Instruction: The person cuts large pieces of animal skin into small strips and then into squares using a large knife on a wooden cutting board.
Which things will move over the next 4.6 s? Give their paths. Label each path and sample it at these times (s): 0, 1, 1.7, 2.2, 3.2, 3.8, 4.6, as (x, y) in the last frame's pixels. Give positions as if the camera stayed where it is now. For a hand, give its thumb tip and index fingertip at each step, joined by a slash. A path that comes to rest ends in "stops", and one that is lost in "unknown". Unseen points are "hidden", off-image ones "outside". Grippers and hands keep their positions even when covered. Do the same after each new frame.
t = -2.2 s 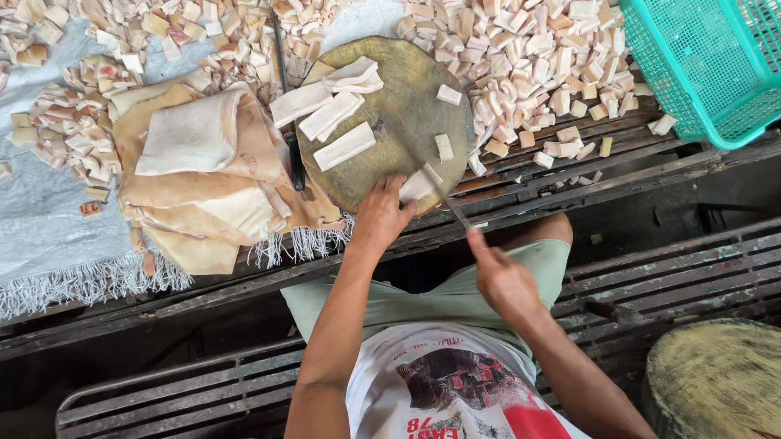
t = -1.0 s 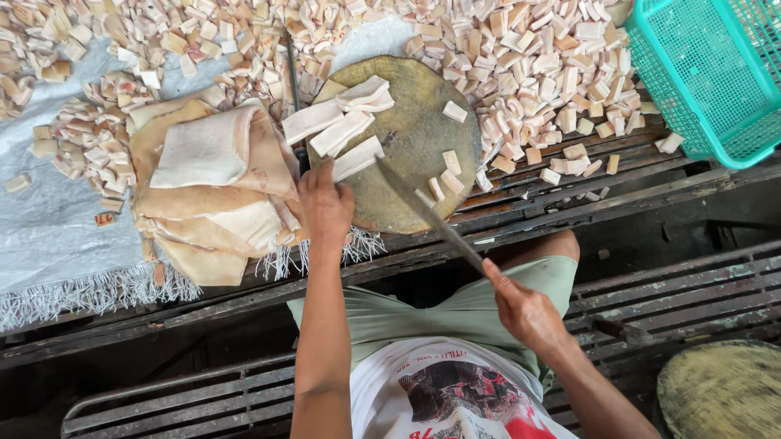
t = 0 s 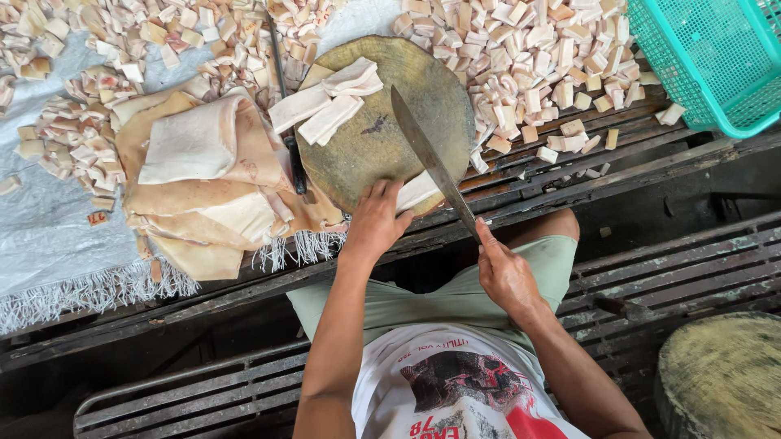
large machete knife: (442, 177) (512, 115) (493, 127) (485, 126) (474, 156) (488, 159) (494, 120)
narrow white skin strip: (326, 116) (326, 116) (326, 116) (326, 116) (339, 120) (340, 130) (418, 191)
narrow white skin strip: (338, 122) (338, 122) (338, 122) (338, 122) (338, 122) (356, 134) (349, 136)
left hand: (408, 215)/(398, 181) (405, 209)/(399, 191) (407, 211)/(399, 191) (412, 214)/(397, 193) (344, 146)/(320, 118) (333, 134)/(326, 118) (403, 216)/(400, 186)
right hand: (484, 251)/(484, 216) (528, 243)/(548, 215) (513, 253)/(528, 227) (510, 260)/(525, 235) (510, 231)/(510, 197) (510, 232)/(516, 201) (514, 245)/(528, 217)

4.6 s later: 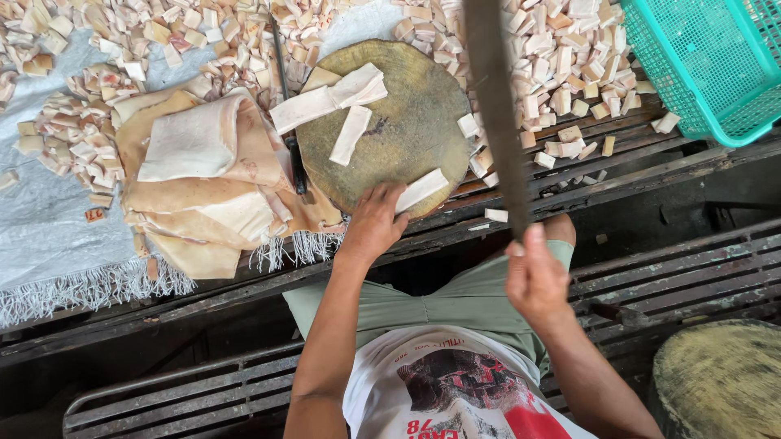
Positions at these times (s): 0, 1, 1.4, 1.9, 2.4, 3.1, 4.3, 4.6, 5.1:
large machete knife: (498, 122) (496, 126) (440, 191) (456, 193) (486, 158) (444, 180) (437, 189) (426, 211) (497, 128)
narrow white skin strip: (350, 135) (350, 135) (350, 135) (358, 135) (422, 174) (423, 190) (415, 189) (418, 190) hidden
left hand: (405, 216)/(401, 187) (416, 211)/(406, 190) (406, 210)/(394, 188) (366, 165)/(333, 143) (410, 199)/(406, 173) (403, 214)/(397, 196) (403, 216)/(396, 197) (362, 191)/(358, 179) (365, 113)/(357, 72)
right hand: (516, 247)/(530, 219) (525, 260)/(541, 233) (485, 267)/(484, 232) (501, 260)/(499, 224) (517, 240)/(522, 206) (494, 257)/(487, 223) (487, 266)/(484, 232) (490, 284)/(481, 248) (523, 213)/(529, 179)

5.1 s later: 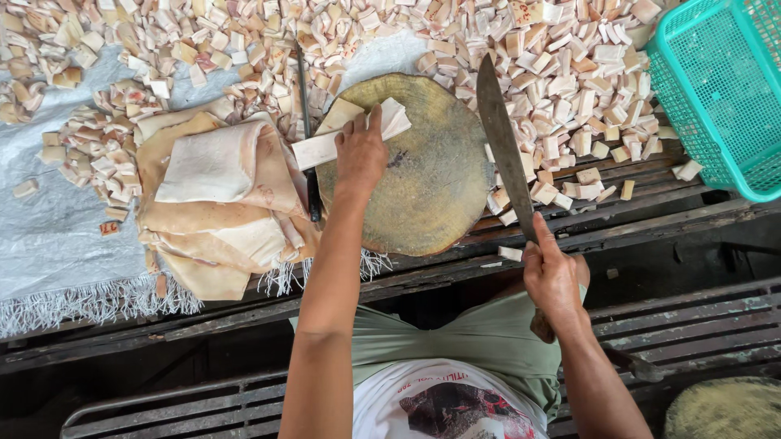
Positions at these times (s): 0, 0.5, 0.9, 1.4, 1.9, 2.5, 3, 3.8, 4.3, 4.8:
large machete knife: (510, 165) (499, 180) (471, 204) (451, 211) (443, 216) (437, 220) (432, 223) (501, 181) (484, 196) (453, 214)
thick white skin strip: (386, 117) (387, 136) (429, 221) (427, 227) (431, 225) (427, 224) (425, 230) hidden hidden hidden
rectangular white skin strip: (394, 126) (395, 146) (384, 145) (384, 145) (384, 145) (384, 145) (384, 145) (390, 144) (435, 211) (429, 228)
left hand: (379, 142)/(374, 103) (387, 153)/(372, 130) (419, 242)/(420, 219) (413, 251)/(410, 232) (419, 252)/(413, 236) (421, 247)/(416, 233) (423, 249)/(418, 232) (398, 172)/(382, 144) (436, 224)/(428, 200) (407, 253)/(410, 231)
right hand: (534, 250)/(541, 218) (516, 262)/(526, 228) (507, 284)/(509, 248) (497, 294)/(491, 261) (498, 299)/(493, 265) (487, 299)/(480, 264) (492, 312)/(485, 276) (529, 258)/(531, 227) (513, 278)/(517, 243) (501, 292)/(501, 261)

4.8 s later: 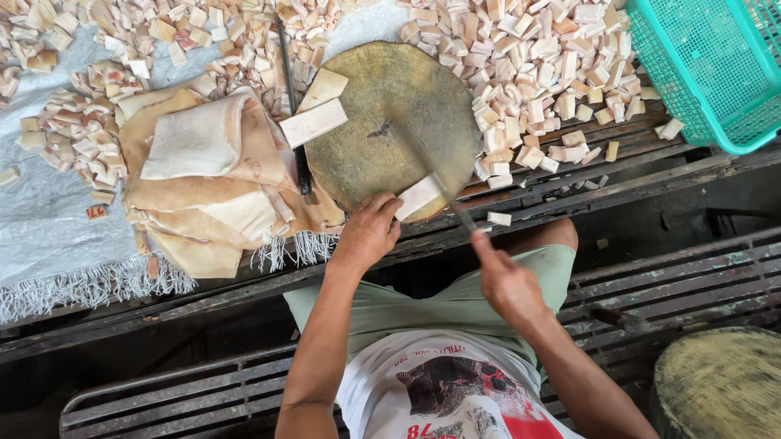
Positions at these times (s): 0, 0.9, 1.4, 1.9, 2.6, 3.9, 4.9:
large machete knife: (439, 183) (463, 154) (440, 190) (480, 150) (461, 162) (489, 129) (433, 193)
wide white skin strip: (314, 123) (314, 123) (314, 123) (321, 123) (421, 192) (411, 199) (407, 206)
left hand: (396, 225)/(398, 202) (400, 216)/(398, 202) (391, 210)/(395, 198) (330, 145)/(315, 112) (417, 215)/(407, 186) (410, 226)/(398, 207) (389, 211)/(379, 201)
right hand: (490, 258)/(488, 226) (509, 272)/(519, 246) (493, 278)/(491, 243) (509, 229)/(512, 194) (503, 255)/(505, 218) (511, 258)/(526, 233) (490, 282)/(486, 244)

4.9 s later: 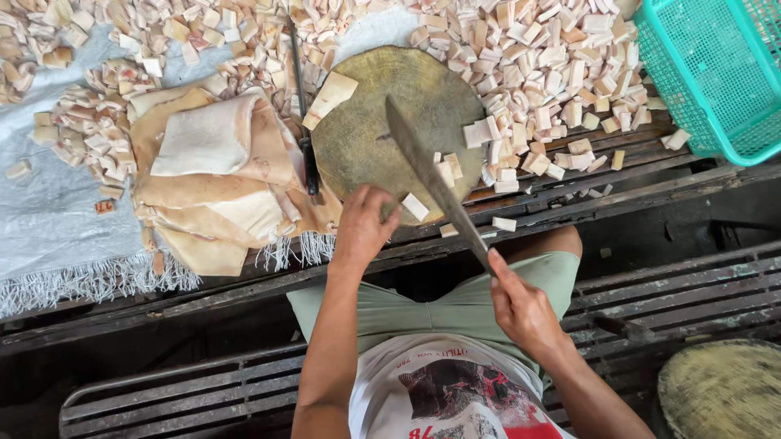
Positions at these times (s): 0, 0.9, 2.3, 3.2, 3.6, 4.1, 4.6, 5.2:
large machete knife: (442, 195) (500, 145) (448, 167) (428, 211) (505, 152) (390, 142) (281, 147) (315, 115)
tan tapered skin piece: (330, 99) (363, 105) (423, 189) (414, 198) hidden hidden hidden hidden
large white sheet of skin: (204, 140) (204, 140) (204, 140) (204, 140) (204, 140) (204, 140) (204, 140) (204, 117)
left hand: (397, 212)/(387, 201) (364, 132)/(352, 108) (409, 211)/(405, 195) (395, 213)/(389, 203) (441, 190)/(438, 155) (351, 170)/(336, 132) (235, 174)/(227, 155) (225, 106)/(200, 93)
right hand: (495, 285)/(493, 248) (514, 221)/(522, 191) (492, 262)/(493, 231) (492, 291)/(484, 254) (527, 235)/(532, 203) (432, 216)/(428, 180) (330, 197)/(321, 166) (359, 183)/(355, 143)

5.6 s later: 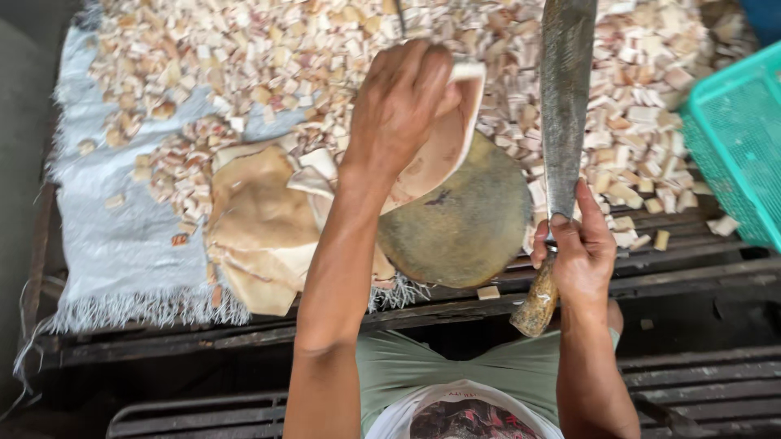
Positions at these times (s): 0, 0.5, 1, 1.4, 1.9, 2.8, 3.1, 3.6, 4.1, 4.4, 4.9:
large machete knife: (564, 140) (530, 197) (537, 205) (587, 189) (669, 173) (512, 220) (498, 230) (499, 245) (483, 231) (553, 191) (488, 231)
large white sheet of skin: (430, 140) (469, 194) (478, 195) (551, 164) (537, 137) (464, 199) (463, 202) (465, 207) (466, 216) (460, 222) (411, 258)
left hand: (448, 90)/(433, 77) (447, 241)/(424, 212) (466, 214)/(446, 200) (586, 122)/(574, 102) (481, 103)/(477, 83) (411, 244)/(393, 232) (413, 249)/(400, 242) (413, 249)/(390, 237) (413, 275)/(395, 263) (411, 274)/(397, 263) (396, 278)/(375, 262)
right hand: (558, 223)/(581, 180) (536, 262)/(546, 233) (544, 268)/(553, 239) (583, 263)/(597, 235) (643, 262)/(669, 228) (546, 306)/(547, 272) (541, 317)/(541, 282) (543, 335)/(539, 299) (527, 315)/(524, 279) (576, 306)/(593, 284) (532, 318)/(530, 283)

